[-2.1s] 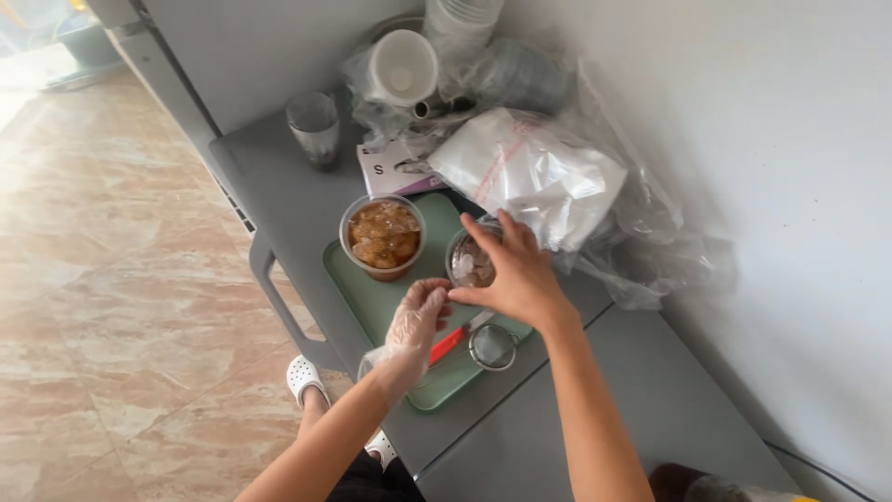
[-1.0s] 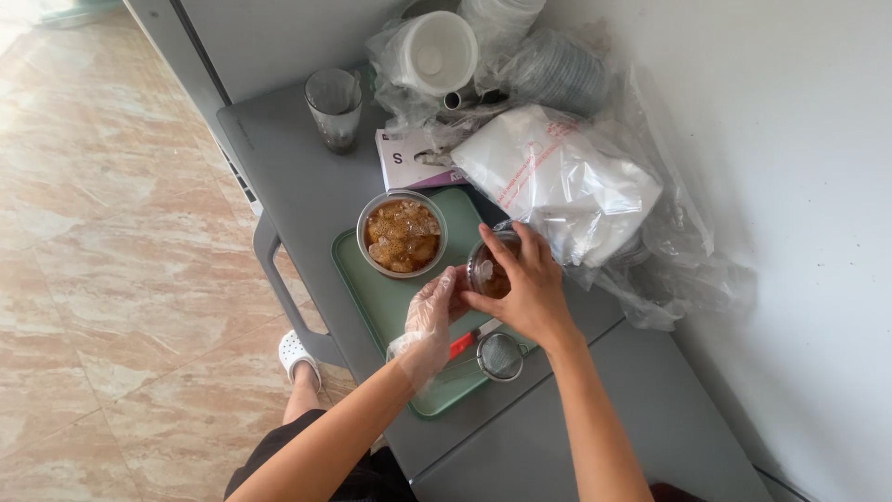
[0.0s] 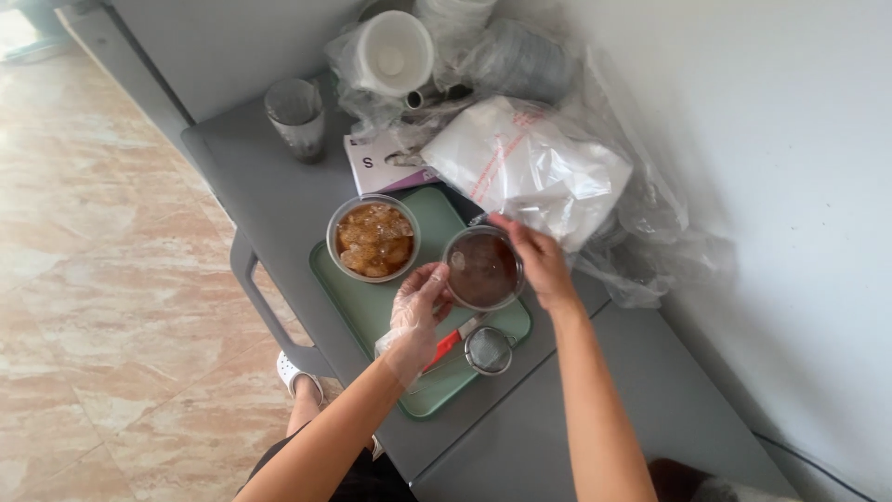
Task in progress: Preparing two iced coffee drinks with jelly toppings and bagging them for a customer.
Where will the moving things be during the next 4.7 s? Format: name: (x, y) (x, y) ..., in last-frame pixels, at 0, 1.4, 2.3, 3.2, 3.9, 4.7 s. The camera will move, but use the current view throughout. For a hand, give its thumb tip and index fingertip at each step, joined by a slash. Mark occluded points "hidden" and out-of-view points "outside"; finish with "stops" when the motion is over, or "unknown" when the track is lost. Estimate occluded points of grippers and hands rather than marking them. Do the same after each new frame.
lidded cup of amber iced coffee: (374, 240) (374, 240) (365, 234) (359, 240) (394, 237) (392, 242)
left hand: (444, 271)/(442, 270) (518, 211)/(512, 190) (320, 236)/(341, 229) (351, 214)/(351, 202) (378, 188)/(378, 202) (361, 218)/(350, 211)
right hand: (514, 225)/(496, 212) (705, 295)/(690, 297) (342, 281)/(342, 193) (351, 283)/(360, 190) (404, 191)/(406, 197) (572, 171)/(592, 158)

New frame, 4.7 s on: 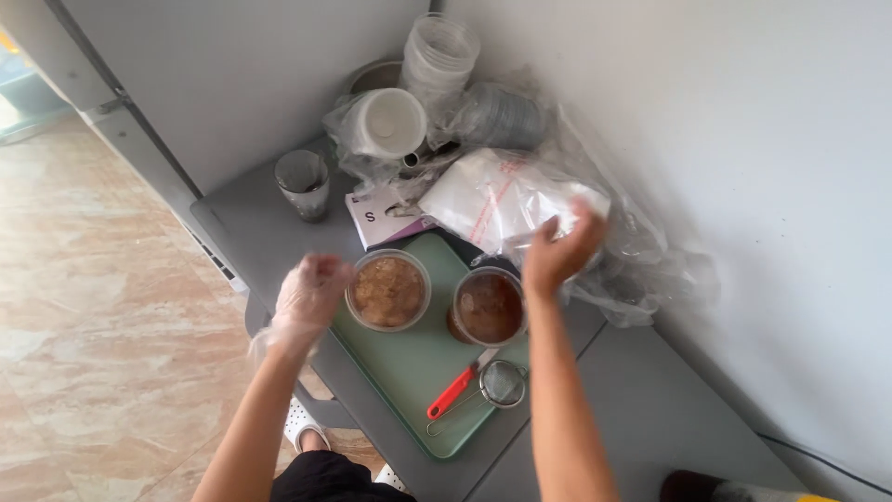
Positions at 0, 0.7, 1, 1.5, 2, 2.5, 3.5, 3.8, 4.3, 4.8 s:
lidded cup of dark iced coffee: (486, 308) (486, 308) (486, 308) (486, 308) (486, 308) (486, 308) (486, 308) (486, 308) (486, 308) (508, 321)
clear plastic carrier bag: hidden (677, 211) (661, 319) (638, 439) (627, 406) (636, 439) (601, 463) (568, 437) outside outside
left hand: (359, 270)/(347, 264) (540, 219)/(541, 208) (605, 285)/(611, 248) (571, 372)/(600, 404) (616, 397)/(607, 382) (624, 457)/(620, 371) (478, 424)/(519, 368) (475, 416)/(503, 369) (445, 454)/(473, 429) (489, 466)/(542, 455)
right hand: (546, 209)/(561, 197) (782, 181)/(788, 219) (761, 281)/(755, 298) (673, 365)/(681, 399) (622, 393)/(617, 398) (657, 386)/(648, 399) (625, 429)/(658, 368) (505, 454)/(504, 408) (486, 365)/(496, 263) (516, 353)/(514, 271)

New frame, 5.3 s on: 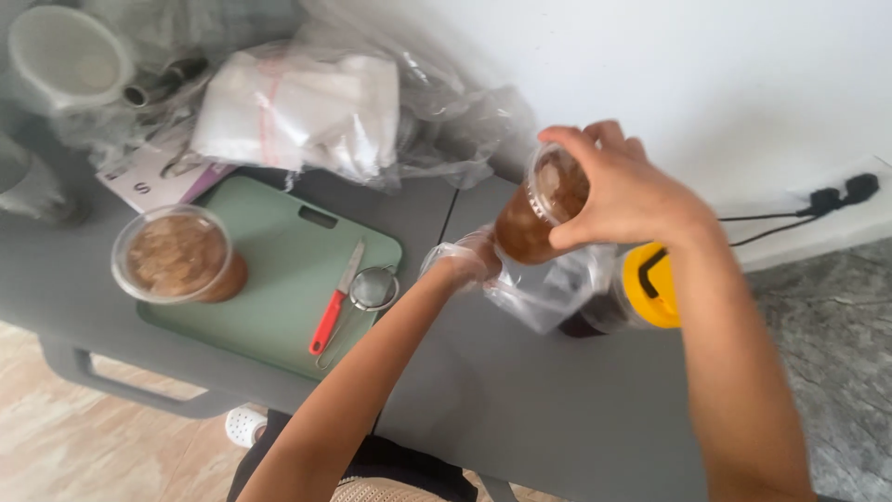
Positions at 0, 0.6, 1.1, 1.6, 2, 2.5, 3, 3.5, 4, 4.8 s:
lidded cup of dark iced coffee: (544, 205) (502, 252) (495, 256) (522, 268) stops
clear plastic carrier bag: (546, 289) (491, 271) (482, 269) (497, 277) stops
clear plastic carrier bag: hidden hidden hidden hidden hidden hidden (358, 66) (422, 151) (383, 189) (393, 216)
left hand: (486, 275)/(508, 241) (486, 285)/(474, 226) (474, 279)/(471, 227) (385, 223)/(387, 199) (372, 172)/(379, 155) (352, 167)/(358, 147) (344, 173)/(334, 121) (362, 172)/(257, 113) (348, 211)/(353, 200) (355, 222)/(345, 228)
right hand: (560, 246)/(542, 137) (494, 296)/(503, 219) (480, 289)/(502, 209) (359, 108)/(363, 102) (379, 107)/(380, 103) (328, 84)/(337, 89) outside (430, 94)/(453, 129) (387, 123)/(415, 131) (426, 186)/(407, 189)

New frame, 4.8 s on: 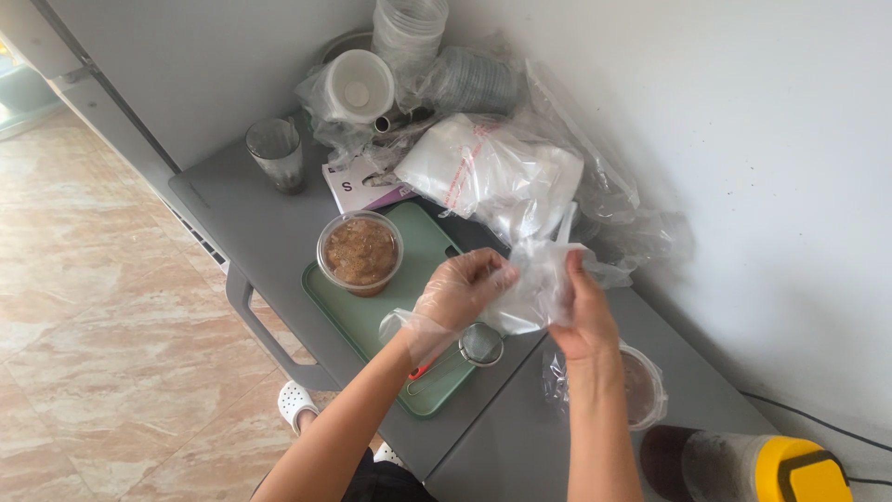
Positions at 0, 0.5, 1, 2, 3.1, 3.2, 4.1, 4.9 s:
lidded cup of amber iced coffee: (361, 254) (361, 254) (361, 254) (361, 254) (399, 258) (432, 241) (407, 255) (414, 300)
clear plastic carrier bag: (539, 286) (548, 248) (497, 244) (498, 231) (311, 205) (348, 207) (415, 275) (412, 306)
left hand: (512, 279)/(503, 279) (460, 255)/(452, 242) (445, 217)/(453, 201) (426, 232)/(435, 175) (202, 219)/(207, 181) (250, 213)/(247, 186) (373, 327)/(380, 249) (346, 291)/(373, 247)
right hand: (575, 272)/(555, 267) (595, 265)/(596, 252) (559, 284)/(574, 259) (530, 241)/(534, 240) (409, 268)/(393, 196) (444, 259)/(428, 179) (392, 301)/(382, 211) (446, 268)/(459, 256)

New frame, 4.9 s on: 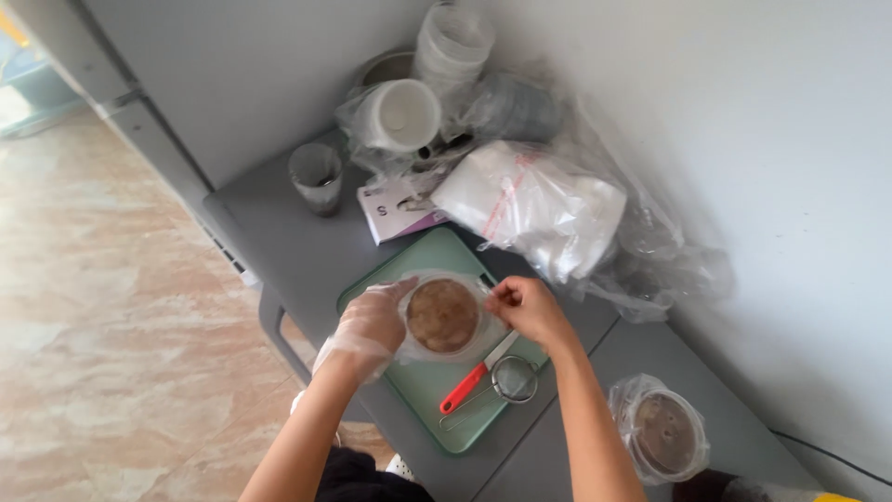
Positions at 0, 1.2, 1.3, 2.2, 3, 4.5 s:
left hand: (391, 320)/(417, 274) (620, 189)/(642, 178) (616, 189)/(650, 173) (594, 202)/(597, 203) (727, 164)/(717, 154) (486, 256)/(480, 239)
right hand: (488, 295)/(499, 281) (658, 207)/(689, 186) (656, 207)/(670, 194) (593, 181)/(591, 181) (676, 191)/(671, 184) (530, 284)/(534, 278)

